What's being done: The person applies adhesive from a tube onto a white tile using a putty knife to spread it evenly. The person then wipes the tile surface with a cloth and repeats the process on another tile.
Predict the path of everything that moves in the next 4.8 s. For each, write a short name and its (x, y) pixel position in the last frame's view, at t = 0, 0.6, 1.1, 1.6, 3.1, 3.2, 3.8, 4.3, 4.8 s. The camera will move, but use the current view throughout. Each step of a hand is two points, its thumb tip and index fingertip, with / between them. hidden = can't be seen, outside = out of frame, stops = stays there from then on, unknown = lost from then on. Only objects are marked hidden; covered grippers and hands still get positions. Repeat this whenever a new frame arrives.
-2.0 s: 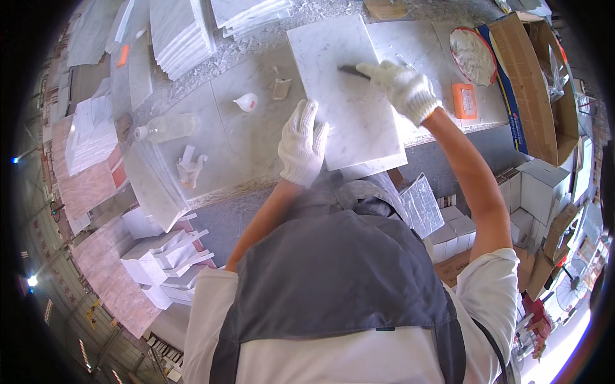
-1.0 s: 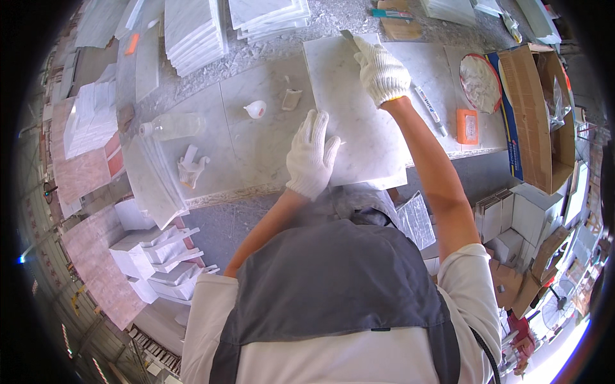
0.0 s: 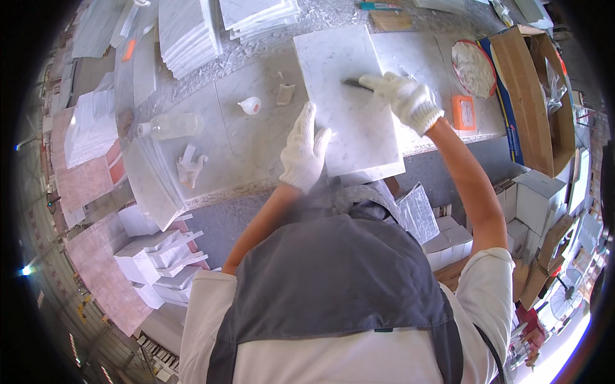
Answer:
flat metal scraper blade: (357, 84) (348, 177) (362, 151) (369, 161) (457, 69) (454, 68) (422, 98) (363, 117) (374, 112)
flat metal scraper blade: hidden hidden (344, 131) (353, 139) (365, 126) (365, 128) (365, 120) (367, 116) (363, 121)
left hand: (328, 134)/(309, 107) (293, 127)/(290, 110) (356, 140)/(355, 145) (360, 154)/(358, 151) (362, 148)/(360, 142) (362, 151)/(361, 146) (364, 138)/(361, 141) (356, 132)/(356, 135) (357, 134)/(354, 136)
right hand: (385, 92)/(363, 78) (375, 180)/(358, 169) (370, 167)/(366, 135) (374, 171)/(367, 163) (449, 72)/(463, 65) (446, 65)/(460, 58) (441, 120)/(431, 104) (376, 139)/(373, 115) (384, 133)/(380, 113)

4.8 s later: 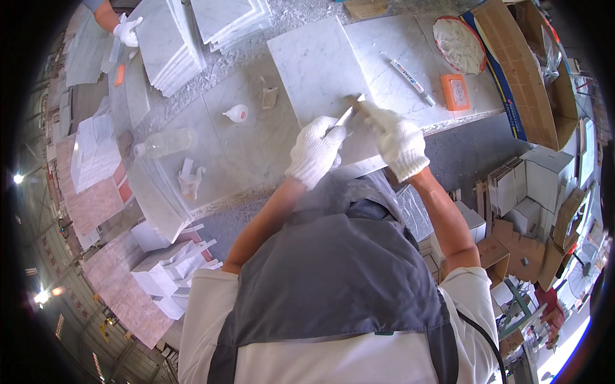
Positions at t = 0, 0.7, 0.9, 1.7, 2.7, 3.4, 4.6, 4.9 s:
flat metal scraper blade: (357, 104) (356, 107) (346, 112) (352, 101) (384, 102) (461, 96) (454, 88) hidden
flat metal scraper blade: (348, 114) (347, 115) (349, 111) (346, 114) (337, 91) (403, 61) (479, 64) (479, 64)
left hand: (342, 128)/(341, 131) (342, 123)/(342, 128) (343, 123)/(342, 129) (342, 122)/(341, 128) (329, 116)/(325, 104) (384, 72)/(375, 70) (342, 99)/(347, 70) (336, 161)/(343, 162)
right hand: (369, 124)/(364, 104) (362, 131)/(360, 110) (359, 130)/(357, 111) (358, 122)/(359, 104) (388, 120)/(392, 101) (456, 104)/(456, 91) (450, 112)/(455, 96) (348, 116)/(348, 79)

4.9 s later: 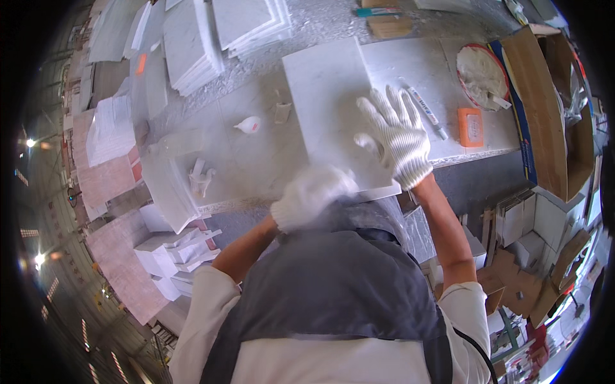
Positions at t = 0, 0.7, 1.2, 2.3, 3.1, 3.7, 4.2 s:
small folded sandpaper piece: (283, 112) (279, 111) (338, 151) (316, 70) (363, 108) (357, 114) (363, 134)
left hand: (337, 189)/(345, 190) (282, 125)/(281, 119) (306, 147)/(306, 135) (333, 128)/(327, 108) (327, 125)/(324, 107) stops
right hand: (355, 145)/(360, 107) (330, 206)/(334, 192) (342, 154)/(342, 144) (329, 69)/(328, 62) (371, 133)/(362, 114) (371, 127)/(360, 111) (374, 142)/(372, 131)

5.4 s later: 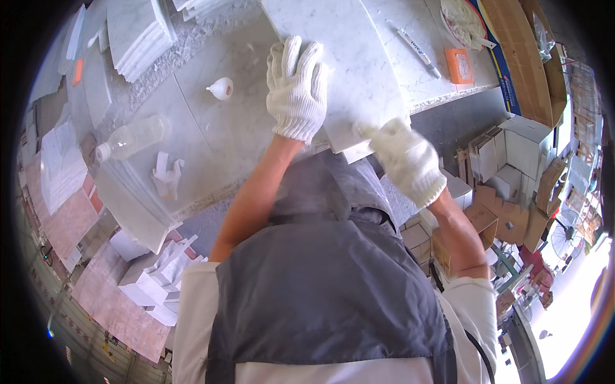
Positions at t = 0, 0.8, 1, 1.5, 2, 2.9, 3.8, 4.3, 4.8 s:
white marble tile: (341, 65) (335, 69) (338, 70) (344, 78) (340, 60) (340, 60) (338, 59) (341, 60) (345, 32)
small folded sandpaper piece: (359, 128) (349, 105) (341, 126) (317, 186) (362, 176) (279, 88) hidden hidden hidden
left hand: (323, 69)/(316, 49) (324, 69)/(318, 48) (324, 67)/(319, 47) (342, 51)/(342, 24) (354, 189)/(352, 185) (265, 139)/(266, 136) (331, 92)/(316, 91) (323, 107)/(292, 121) (294, 70)/(295, 72)
right hand: (379, 141)/(362, 124) (368, 117)/(351, 99) (359, 145)/(339, 128) (338, 209)/(322, 192) (369, 201)/(362, 179) (286, 123)/(271, 95) (363, 111)/(386, 84) (364, 111)/(386, 86) (373, 111)/(379, 92)

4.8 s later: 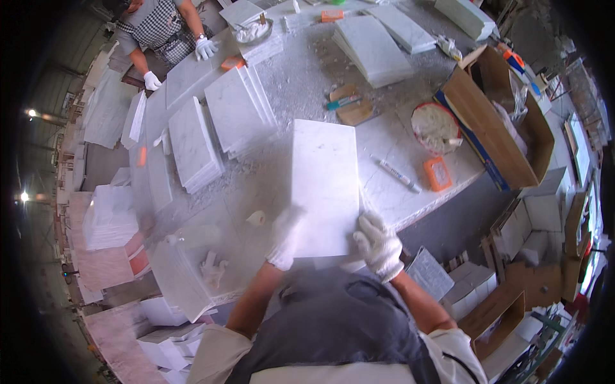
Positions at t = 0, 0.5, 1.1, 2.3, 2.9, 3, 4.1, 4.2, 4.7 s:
white marble tile: (325, 187) (366, 63) (372, 43) hidden hidden hidden hidden hidden hidden
left hand: (302, 210)/(304, 210) (346, 63)/(345, 70) (358, 45)/(349, 55) (352, 247)/(373, 229) (322, 248)/(320, 230) (313, 240)/(305, 221) (313, 237)/(311, 237) (317, 236)/(315, 233) (319, 234)/(317, 232)
right hand: (358, 235)/(364, 219) (346, 235)/(349, 219) (343, 244)/(344, 227) (407, 253)/(407, 245) (392, 256)/(391, 250) (385, 256)/(389, 245) (455, 152)/(466, 139) (454, 142)/(463, 131) (465, 140)/(466, 136)

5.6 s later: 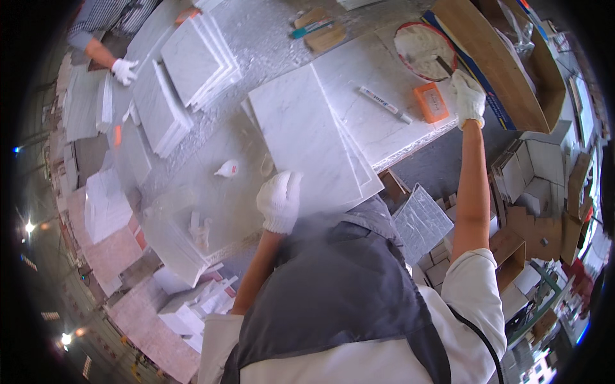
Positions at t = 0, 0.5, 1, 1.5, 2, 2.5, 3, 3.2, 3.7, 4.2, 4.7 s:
flat metal scraper blade: (445, 66) (360, 90) (295, 89) (312, 90) (308, 108) (287, 99) (283, 93) (287, 102) (289, 100) (306, 131) (302, 131)
small white glue bottle: (228, 170) (228, 170) (228, 170) (228, 170) (225, 166) (227, 150) (226, 147) (225, 148) (229, 137) (248, 107) (253, 103)
left hand: (297, 176)/(293, 176) (300, 176)/(297, 174) (277, 193)/(270, 186) (245, 178)/(222, 180) (238, 162)/(229, 162) (241, 151)/(228, 144) (242, 148)/(228, 139) (242, 150)/(227, 141) (243, 139)/(233, 128) (256, 109)/(249, 101) (254, 109)/(249, 100)
right hand: (455, 74)/(454, 72) (380, 97)/(379, 90) (308, 96)/(309, 88) (323, 110)/(320, 105) (317, 124)/(314, 107) (296, 113)/(294, 97) (293, 109)/(290, 94) (297, 116)/(293, 100) (304, 117)/(296, 100) (321, 156)/(310, 128) (310, 151)/(307, 132)

